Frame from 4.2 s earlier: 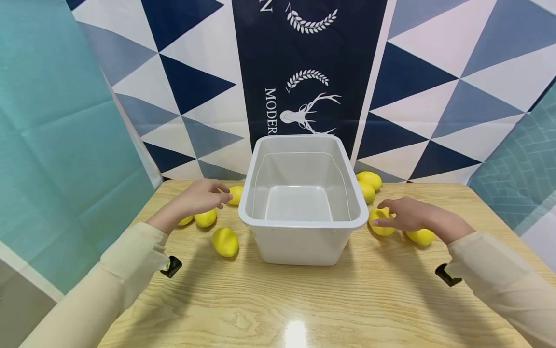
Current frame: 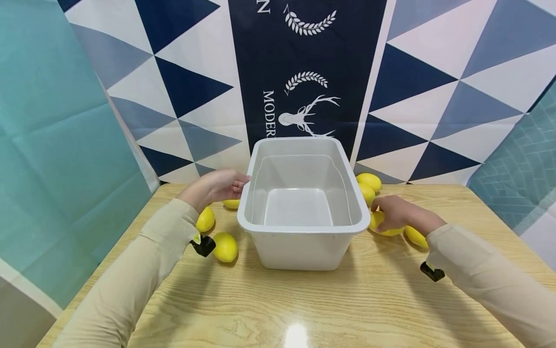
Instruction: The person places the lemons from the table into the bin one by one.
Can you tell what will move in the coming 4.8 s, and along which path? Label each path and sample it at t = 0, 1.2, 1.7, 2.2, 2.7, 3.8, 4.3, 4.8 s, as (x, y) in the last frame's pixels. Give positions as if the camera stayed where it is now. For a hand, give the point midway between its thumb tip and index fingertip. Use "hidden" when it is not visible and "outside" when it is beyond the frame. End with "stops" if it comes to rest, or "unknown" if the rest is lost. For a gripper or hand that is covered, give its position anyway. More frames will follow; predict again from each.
yellow lemon: (384, 223) (384, 225) (385, 227) (384, 229) (376, 220) (375, 209) (375, 204) (375, 199)
right hand: (384, 222) (386, 228) (384, 229) (384, 230) (371, 220) (377, 210) (379, 206) (381, 203)

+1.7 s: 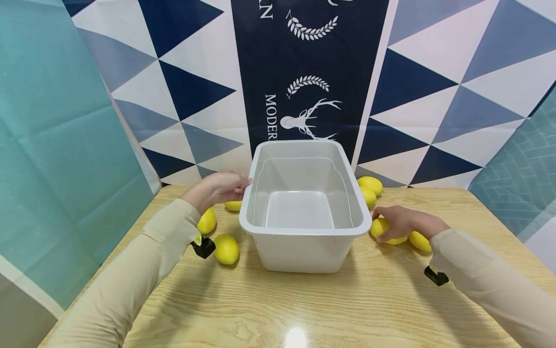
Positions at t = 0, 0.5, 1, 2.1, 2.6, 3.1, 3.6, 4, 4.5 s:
yellow lemon: (386, 230) (384, 231) (377, 223) (376, 212) (376, 207) (376, 202) (376, 193) (376, 189) (378, 182)
right hand: (385, 232) (385, 233) (372, 223) (378, 213) (380, 209) (382, 205) (380, 197) (380, 193) (381, 187)

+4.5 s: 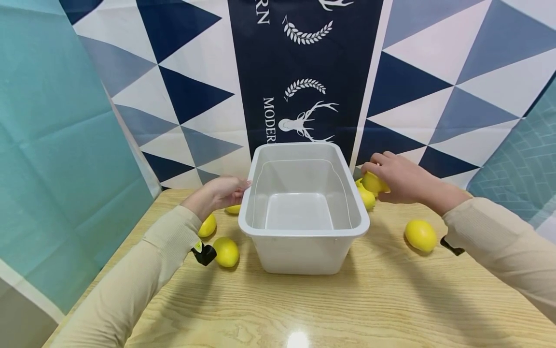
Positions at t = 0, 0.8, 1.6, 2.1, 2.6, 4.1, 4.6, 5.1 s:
yellow lemon: (374, 183) (368, 165) (353, 155) (346, 150) (337, 147) (302, 147) (294, 159) (287, 170)
right hand: (379, 188) (371, 171) (359, 159) (352, 155) (344, 153) (308, 150) (300, 161) (295, 171)

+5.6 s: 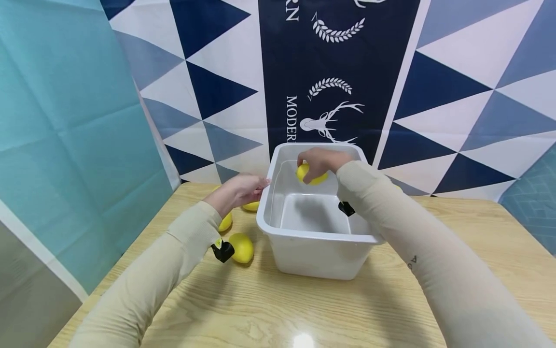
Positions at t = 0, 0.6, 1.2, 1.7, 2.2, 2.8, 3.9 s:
yellow lemon: (310, 173) (308, 173) (300, 170) (303, 215) stops
right hand: (311, 175) (313, 174) (306, 170) (314, 163) (339, 162) (360, 171) (409, 185)

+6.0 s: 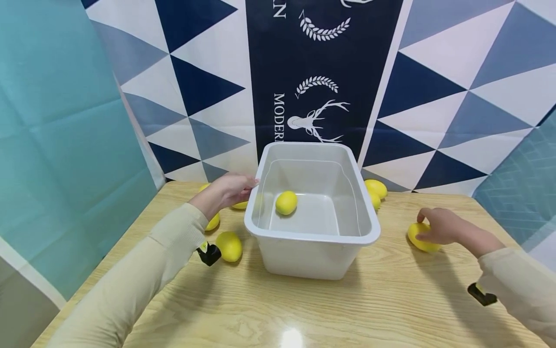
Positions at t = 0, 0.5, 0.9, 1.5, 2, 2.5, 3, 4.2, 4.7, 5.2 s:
yellow lemon: (424, 237) (424, 235) (421, 233) (419, 232) (417, 226) (414, 221) (416, 218) (416, 211) (407, 202) (399, 190)
right hand: (430, 231) (429, 233) (427, 234) (421, 235) (416, 228) (415, 223) (419, 220) (419, 212) (411, 206) (403, 193)

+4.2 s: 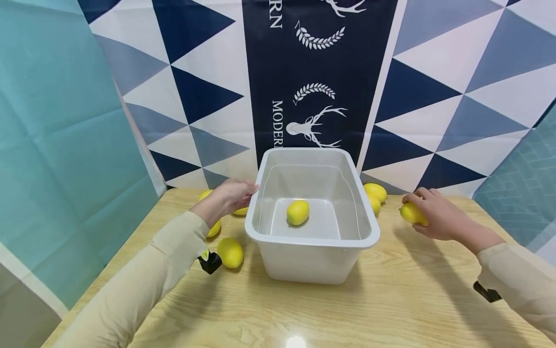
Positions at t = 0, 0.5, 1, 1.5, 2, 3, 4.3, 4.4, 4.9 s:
yellow lemon: (414, 214) (405, 206) (397, 194) (393, 190) (390, 182) (388, 172) (368, 156) (364, 155) (348, 153)
right hand: (418, 215) (409, 209) (401, 197) (398, 192) (394, 186) (393, 178) (374, 161) (371, 160) (350, 156)

